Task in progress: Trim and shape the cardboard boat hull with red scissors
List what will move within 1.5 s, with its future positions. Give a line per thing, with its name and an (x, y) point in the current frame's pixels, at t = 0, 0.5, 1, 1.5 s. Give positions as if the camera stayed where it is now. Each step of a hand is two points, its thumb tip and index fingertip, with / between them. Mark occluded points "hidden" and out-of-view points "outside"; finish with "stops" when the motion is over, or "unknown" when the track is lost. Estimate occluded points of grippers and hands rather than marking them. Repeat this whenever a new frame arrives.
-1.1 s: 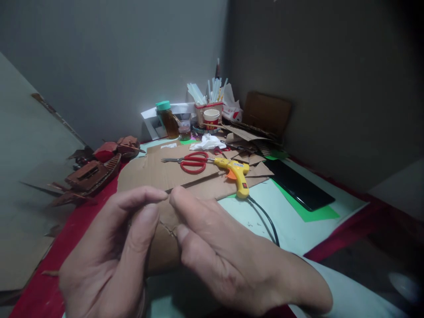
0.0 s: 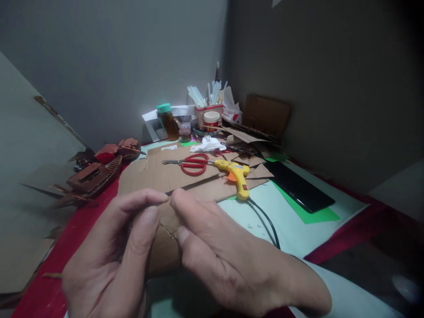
cardboard boat hull: (164, 245) (164, 245) (158, 237) (141, 211)
right hand: (176, 243)/(185, 238) (174, 246)/(186, 237) (172, 229)/(192, 233) (175, 184)/(192, 208)

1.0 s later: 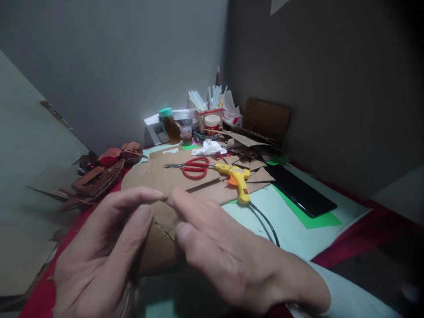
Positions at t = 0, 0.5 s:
cardboard boat hull: (160, 244) (144, 219)
left hand: (153, 199)/(153, 196) (99, 167)/(117, 168)
right hand: (173, 236)/(192, 240) (176, 193)/(193, 216)

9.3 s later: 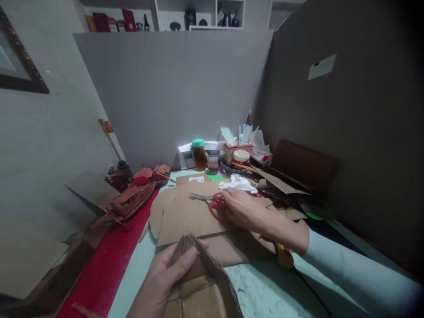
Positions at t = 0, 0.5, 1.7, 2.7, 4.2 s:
cardboard boat hull: (200, 287) (196, 290) (212, 303) outside outside
red-handled scissors: (213, 201) (248, 237) (242, 290) (251, 301) (262, 316)
left hand: (198, 243)/(204, 245) (196, 241)/(201, 243) (220, 270)/(217, 272) (232, 289)/(236, 279) (243, 316)/outside
right hand: (220, 208)/(221, 202) (242, 248)/(237, 227) (245, 314)/(244, 308) outside outside

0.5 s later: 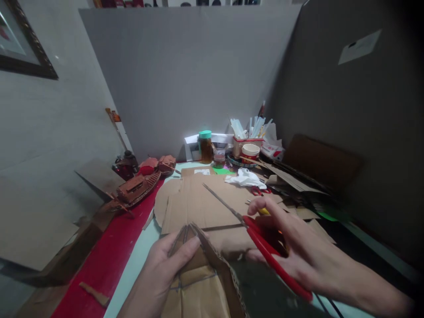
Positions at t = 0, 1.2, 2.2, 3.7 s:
cardboard boat hull: (202, 283) (221, 299) outside outside
red-handled scissors: (258, 233) (250, 287) (261, 300) (272, 316)
left hand: (203, 233)/(207, 236) (229, 266)/(225, 267) (242, 286)/(246, 276) (255, 316)/outside
right hand: (252, 244)/(246, 222) (253, 313)/(251, 305) outside outside

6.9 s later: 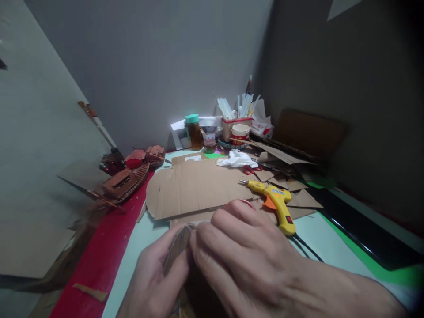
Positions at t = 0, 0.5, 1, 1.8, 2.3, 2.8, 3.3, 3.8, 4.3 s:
cardboard boat hull: (192, 292) (193, 290) (193, 291) (200, 317) outside outside outside outside (208, 296)
left hand: (209, 249)/(207, 224) (208, 236)/(212, 224) (207, 244)/(213, 248) (200, 246)/(212, 243) (202, 240)/(210, 229) (198, 236)/(203, 240) (197, 236)/(191, 257) (210, 249)/(221, 254) (203, 235)/(206, 215)
right hand: (210, 261)/(202, 264) (185, 269)/(190, 261) (206, 257)/(209, 265) (199, 260)/(205, 264) (200, 248)/(202, 256) (200, 238)/(201, 247) (196, 234)/(198, 246) (212, 188)/(194, 199) (239, 223)/(239, 236)

